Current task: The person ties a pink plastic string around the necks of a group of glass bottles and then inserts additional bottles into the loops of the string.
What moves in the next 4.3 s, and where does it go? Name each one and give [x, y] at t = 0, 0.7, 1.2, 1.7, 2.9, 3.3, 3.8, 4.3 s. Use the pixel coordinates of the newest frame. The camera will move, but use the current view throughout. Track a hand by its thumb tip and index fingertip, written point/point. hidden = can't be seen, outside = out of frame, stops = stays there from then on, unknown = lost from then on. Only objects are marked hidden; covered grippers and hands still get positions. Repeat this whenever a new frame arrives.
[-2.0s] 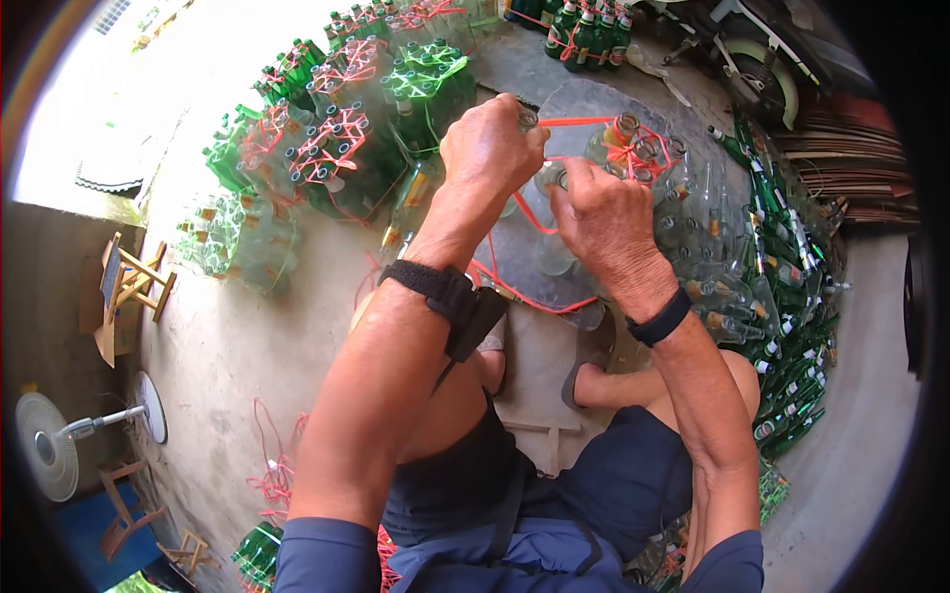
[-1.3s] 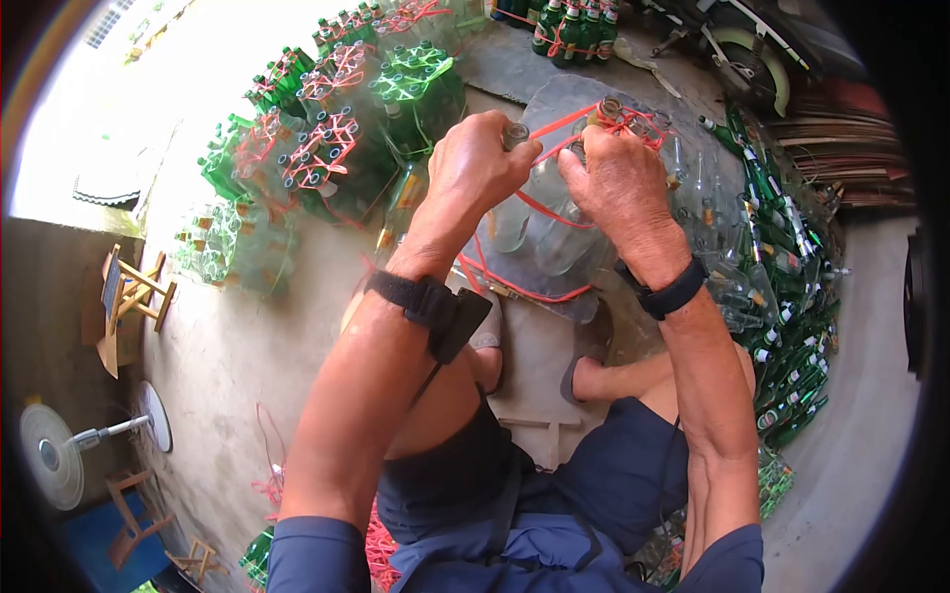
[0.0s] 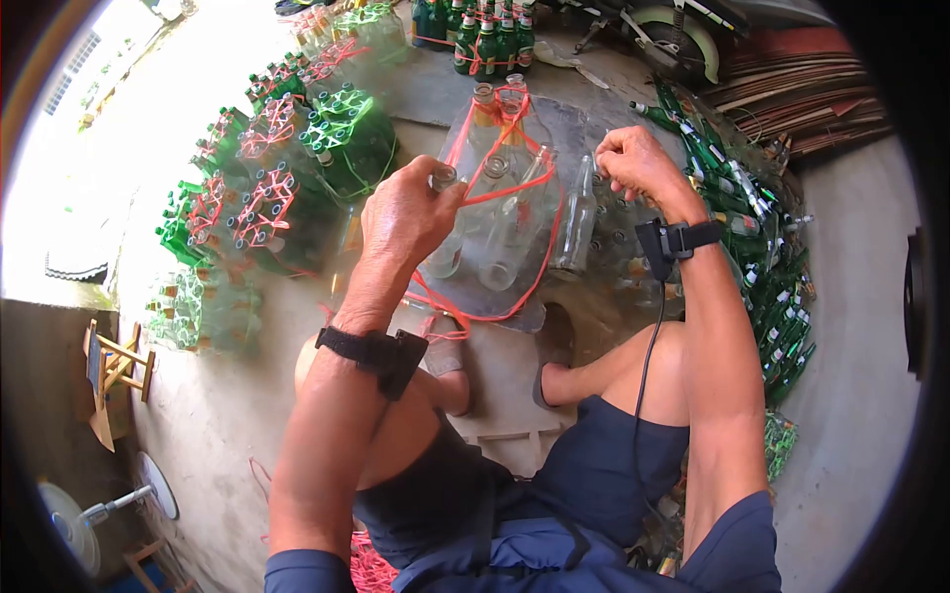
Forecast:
clear glass bottle: [576, 222] [575, 226] [579, 221] [601, 154] [583, 112] [580, 103] stops
tied bunch of clear bottles: [494, 130] [494, 130] [494, 130] [494, 130] [494, 130] [494, 130] [503, 110] [515, 114]
right hand: [602, 159]/[598, 162] [575, 183]/[593, 182] [583, 172]/[596, 174] [606, 112]/[624, 114] [586, 105]/[607, 102] [543, 80]/[560, 80] [517, 92]/[518, 83] [538, 96]/[544, 80]

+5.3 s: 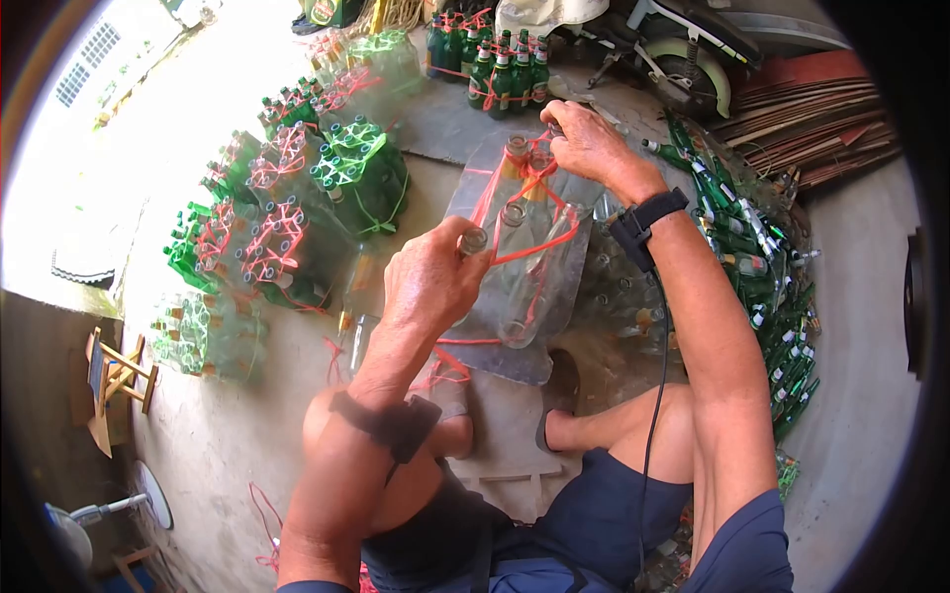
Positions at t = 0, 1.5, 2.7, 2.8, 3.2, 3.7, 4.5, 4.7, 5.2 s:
pink plastic string: [531, 249] [532, 243] [534, 242] [537, 242] [545, 241] [546, 242] [553, 229] [546, 238] [535, 244]
clear glass bottle: [534, 289] [574, 248] [576, 252] [574, 252] [577, 250] [579, 250] [578, 253] [581, 256] [591, 255]
left hand: [489, 256]/[467, 237] [491, 253]/[474, 235] [498, 257]/[478, 236] [500, 257]/[480, 236] [506, 258]/[483, 237] [503, 257]/[481, 234] [512, 252]/[490, 230] [512, 249]/[488, 226] [506, 246]/[483, 225]
right hand: [559, 137]/[548, 118] [581, 210]/[590, 196] [579, 202]/[594, 190] [584, 200]/[595, 192] [590, 209]/[603, 196] [592, 215]/[594, 196] [600, 186]/[591, 181] [581, 203]/[583, 194] [600, 218]/[613, 195]

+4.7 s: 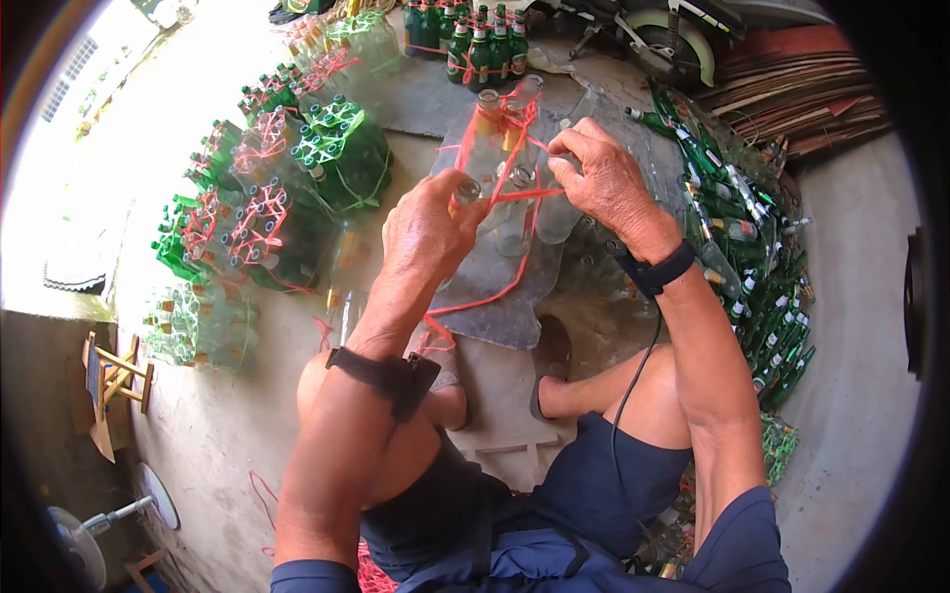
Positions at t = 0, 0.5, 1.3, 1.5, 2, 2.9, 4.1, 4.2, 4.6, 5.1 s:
pink plastic string: [522, 194] [512, 202] [512, 211] [509, 209] [510, 212] [511, 214] [515, 205] [517, 204] [512, 204] [503, 204]
clear glass bottle: [514, 221] [514, 221] [514, 221] [514, 221] [514, 221] [514, 221] [520, 198] [536, 186] [576, 152] [687, 211]
clear glass bottle: [558, 209] [568, 210] [602, 191] [634, 191] [691, 272] [620, 309] hidden hidden hidden hidden
right hand: [557, 159]/[559, 151] [578, 175]/[590, 152] [612, 148]/[647, 161] [676, 136]/[699, 153] [728, 240]/[737, 239] [601, 297]/[615, 288] [550, 160]/[572, 167] [564, 146]/[585, 153] [600, 105]/[615, 120] [788, 183]/[784, 203]

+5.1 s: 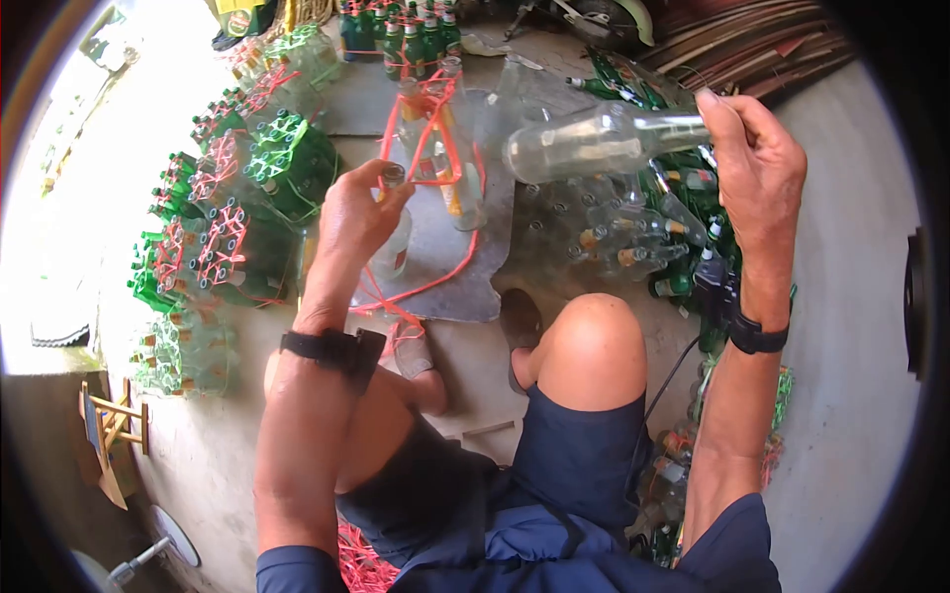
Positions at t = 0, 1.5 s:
clear glass bottle: [594, 142] [598, 271]
right hand: [702, 96]/[706, 119] [609, 261]/[622, 257]

